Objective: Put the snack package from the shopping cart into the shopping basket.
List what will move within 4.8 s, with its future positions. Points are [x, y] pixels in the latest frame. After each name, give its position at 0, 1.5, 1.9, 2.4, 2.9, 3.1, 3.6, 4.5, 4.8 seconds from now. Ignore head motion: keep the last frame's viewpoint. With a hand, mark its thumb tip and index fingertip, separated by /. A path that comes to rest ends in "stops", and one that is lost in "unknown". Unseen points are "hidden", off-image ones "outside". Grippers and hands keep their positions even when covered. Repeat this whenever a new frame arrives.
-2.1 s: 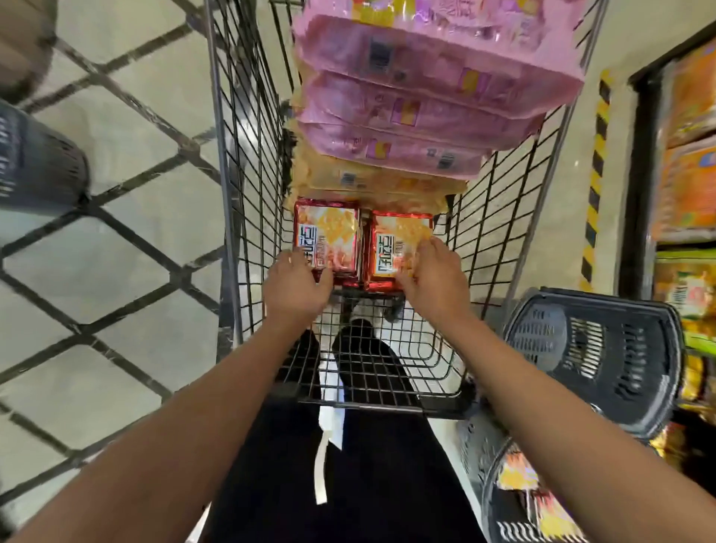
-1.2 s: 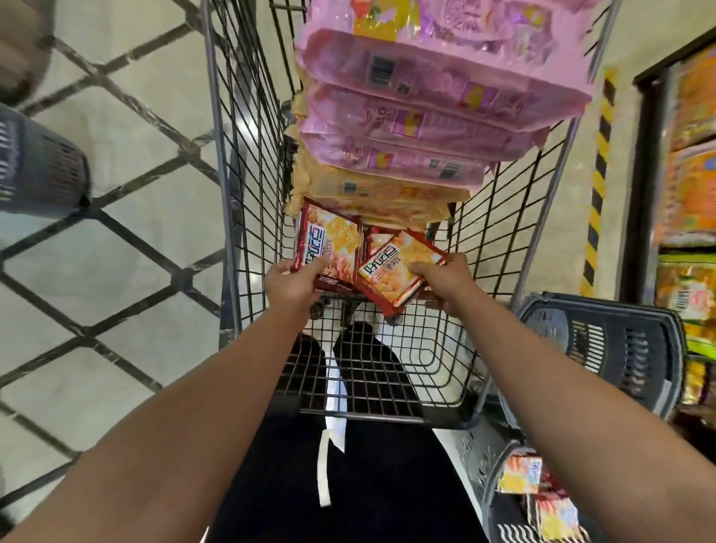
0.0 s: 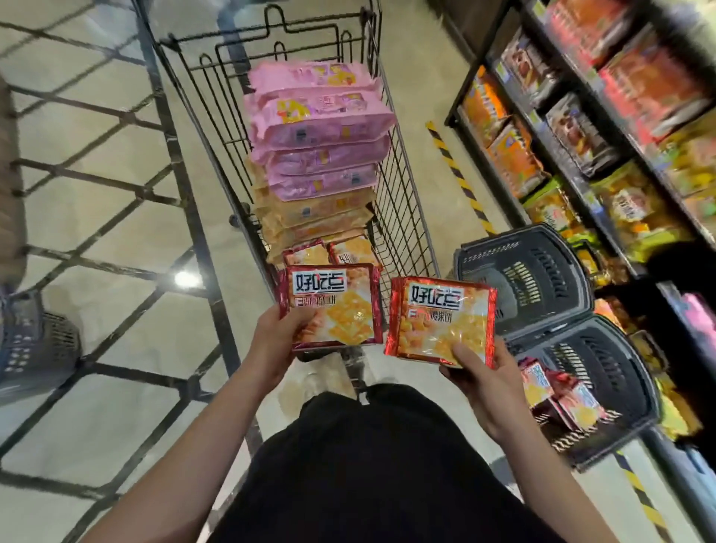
dark red biscuit packet: [331, 306] [620, 417] [606, 391] [561, 387] [538, 386] [536, 384] [537, 385] [579, 395] [579, 395]
red-orange biscuit packet: [442, 321] outside [684, 467] [619, 425] [593, 407] [589, 404] [592, 404] [580, 399] [580, 399]
left hand: [312, 312]/[316, 303] [618, 412]/[617, 408] [605, 391]/[605, 384] [568, 390]/[556, 382] [536, 380]/[534, 376] [534, 376]/[532, 371] [534, 377]/[527, 361] [693, 415]/[664, 381] outside/[692, 378]
right hand: [457, 349]/[463, 335] outside [686, 479]/[678, 489] [617, 433]/[622, 447] [593, 416]/[593, 421] [590, 415]/[590, 420] [587, 412]/[607, 413] [714, 439]/[708, 424] outside

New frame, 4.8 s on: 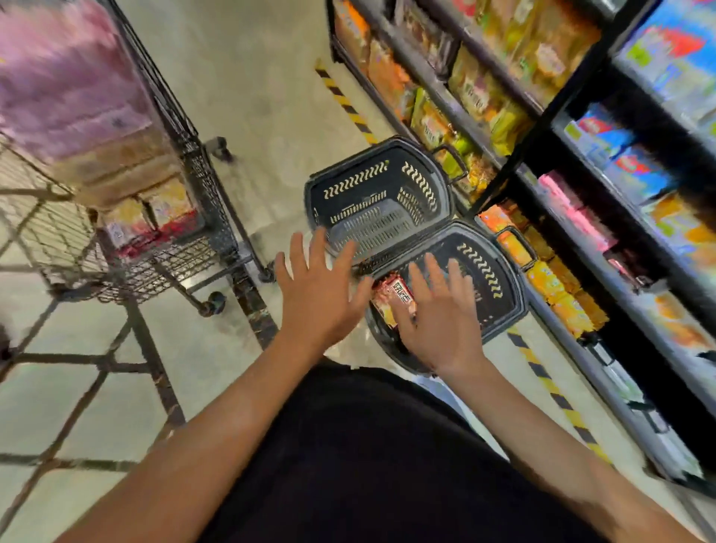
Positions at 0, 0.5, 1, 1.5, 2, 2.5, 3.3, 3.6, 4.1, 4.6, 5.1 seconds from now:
dark red biscuit packet: [126, 221] [126, 221] [126, 221] [126, 221] [126, 221] [135, 223] [115, 212] [80, 206] [10, 194] [29, 221] [161, 306]
red-orange biscuit packet: [170, 204] [170, 204] [170, 204] [170, 204] [170, 204] [169, 206] [166, 211] [156, 203] [101, 169] [122, 237] [251, 403]
left hand: [367, 275]/[349, 240] [177, 269]/[152, 240] [31, 282]/[22, 264] [61, 227]/[42, 211] [99, 213]/[87, 206] [139, 218]/[123, 245] [116, 214]/[103, 231] [77, 207]/[71, 213] outside [2, 215]/[16, 213] [140, 295]/[154, 286]
right hand: [393, 295]/[413, 272] [219, 283]/[251, 251] [88, 286]/[121, 257] [92, 218]/[115, 199] [143, 195]/[146, 178] [166, 209]/[175, 180] [169, 210]/[176, 192] [153, 199]/[175, 189] [99, 168]/[116, 173] [117, 245]/[131, 248] [240, 430]/[254, 424]

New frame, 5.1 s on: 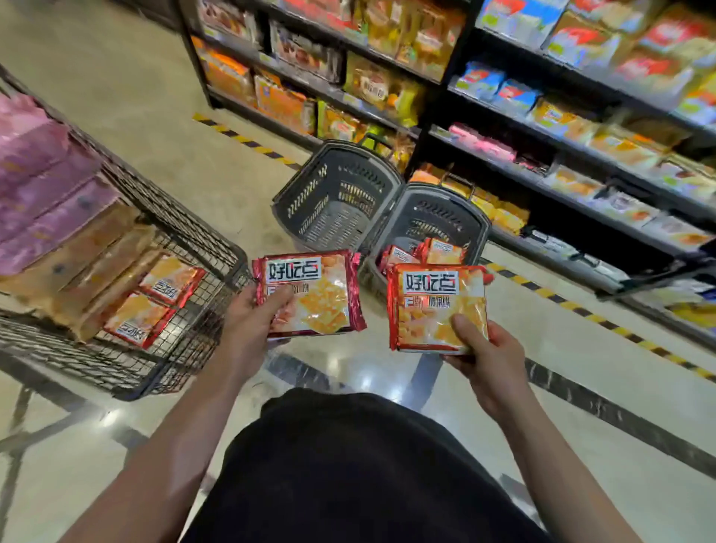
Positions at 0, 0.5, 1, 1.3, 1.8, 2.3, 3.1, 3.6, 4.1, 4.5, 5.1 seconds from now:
dark red biscuit packet: [309, 293] [423, 323] [430, 248] [418, 230] [404, 248] [404, 257] stops
red-orange biscuit packet: [439, 308] [539, 367] [527, 295] [495, 251] [456, 244] [444, 245] stops
left hand: [292, 290]/[289, 284] [410, 315]/[403, 311] [424, 241]/[413, 242] [414, 226]/[405, 227] [401, 245]/[389, 247] [397, 254]/[387, 255] [396, 255]/[384, 251] [406, 244]/[395, 234] [433, 210]/[412, 203] [402, 187]/[369, 177] [250, 287]/[212, 295]
right hand: [456, 317]/[451, 319] [553, 382]/[544, 386] [540, 303]/[532, 313] [504, 254]/[501, 265] [459, 246]/[463, 254] [447, 248]/[453, 253] [452, 262]/[457, 257] [447, 247]/[452, 246] [465, 210]/[463, 208] [430, 187]/[421, 175] [290, 255]/[283, 238]

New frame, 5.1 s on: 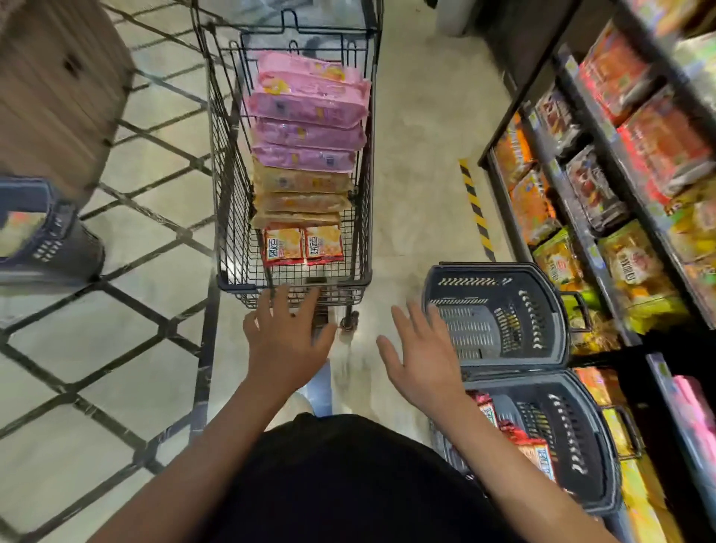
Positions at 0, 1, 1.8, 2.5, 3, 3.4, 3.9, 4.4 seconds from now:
red-orange biscuit packet: [283, 245] [283, 245] [283, 245] [285, 242] [266, 220] [242, 215] [311, 294] [421, 446]
red-orange biscuit packet: [323, 243] [323, 243] [323, 241] [325, 256] [319, 241] [328, 255] [389, 378] outside
left hand: [331, 322]/[311, 297] [285, 237]/[272, 226] [293, 249]/[264, 255] [290, 251]/[269, 249] [267, 228]/[258, 226] [226, 207]/[236, 214] [294, 287]/[302, 278] [413, 442]/[415, 426]
right hand: [381, 335]/[396, 315] [313, 236]/[324, 224] [315, 241]/[342, 224] [320, 254]/[345, 246] [316, 240]/[335, 242] [327, 264]/[336, 266] [384, 402]/[390, 394] outside

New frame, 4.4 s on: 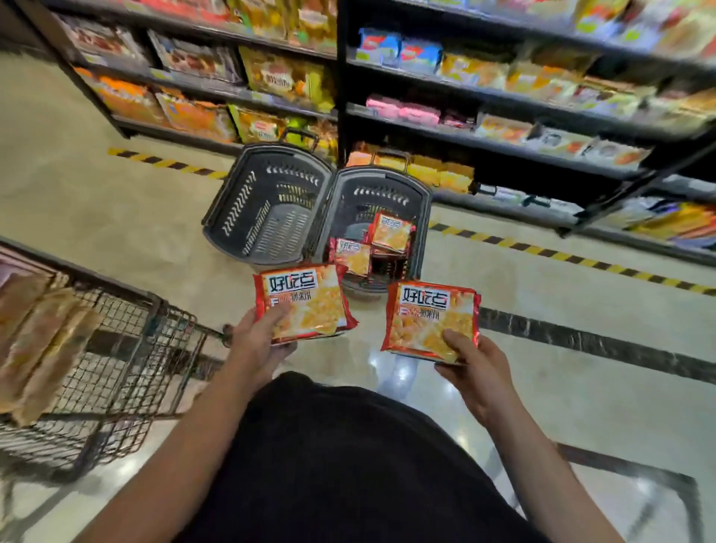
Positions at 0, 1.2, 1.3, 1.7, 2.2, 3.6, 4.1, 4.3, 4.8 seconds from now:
red-orange biscuit packet: [303, 302] [340, 253] [342, 251] [349, 258] stops
red-orange biscuit packet: [432, 321] [402, 225] [402, 224] [393, 220] [392, 224] [391, 222] stops
left hand: [291, 307]/[288, 302] [338, 235]/[328, 238] [342, 236]/[332, 236] [346, 247]/[340, 248] [344, 249]/[344, 244] [343, 247]/[333, 243] [354, 235]/[340, 224] [361, 227]/[344, 217] [347, 208]/[321, 202]
right hand: [445, 334]/[443, 332] [405, 232]/[409, 238] [403, 230]/[407, 237] [395, 228]/[399, 231] [395, 230]/[398, 233] [398, 233]/[407, 225] [396, 234]/[401, 227] [398, 226]/[402, 221] [386, 206]/[386, 195]

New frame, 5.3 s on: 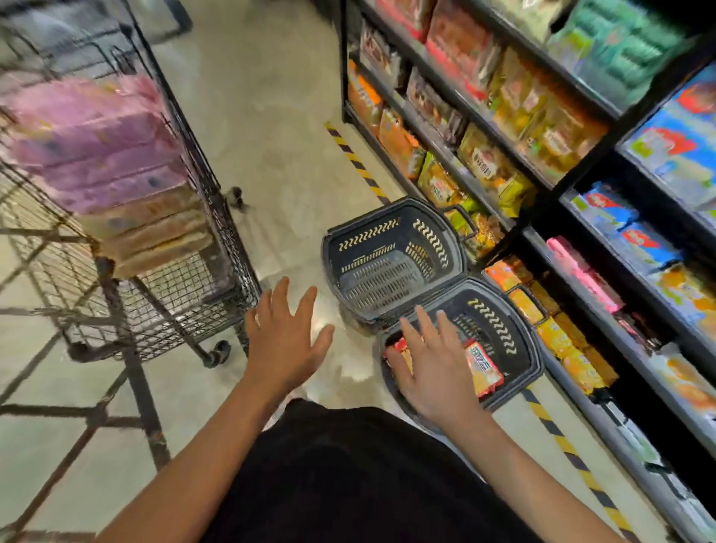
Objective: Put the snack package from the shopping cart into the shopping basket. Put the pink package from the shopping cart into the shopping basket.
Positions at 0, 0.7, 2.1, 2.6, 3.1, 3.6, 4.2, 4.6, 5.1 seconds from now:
pink Swiss roll package: [87, 132] [87, 132] [87, 132] [87, 132] [87, 132] [107, 129] [106, 127] [115, 107] [200, 117]
pink Swiss roll package: [81, 96] [81, 96] [81, 96] [81, 96] [81, 96] [94, 90] [100, 88] [102, 86] [138, 94]
left hand: [331, 321]/[312, 282] [154, 279]/[139, 263] [111, 152]/[81, 161] [107, 124]/[79, 140] [109, 96]/[93, 126] [110, 101]/[112, 139] [111, 94]/[110, 130] [106, 67]/[124, 101] [201, 76]/[219, 113]
right hand: [390, 346]/[403, 318] [211, 265]/[239, 247] [137, 106]/[141, 102] [115, 84]/[112, 84] [112, 71]/[98, 68] [107, 75]/[127, 86] [111, 75]/[122, 69] [99, 58]/[108, 75] [141, 58]/[127, 68]

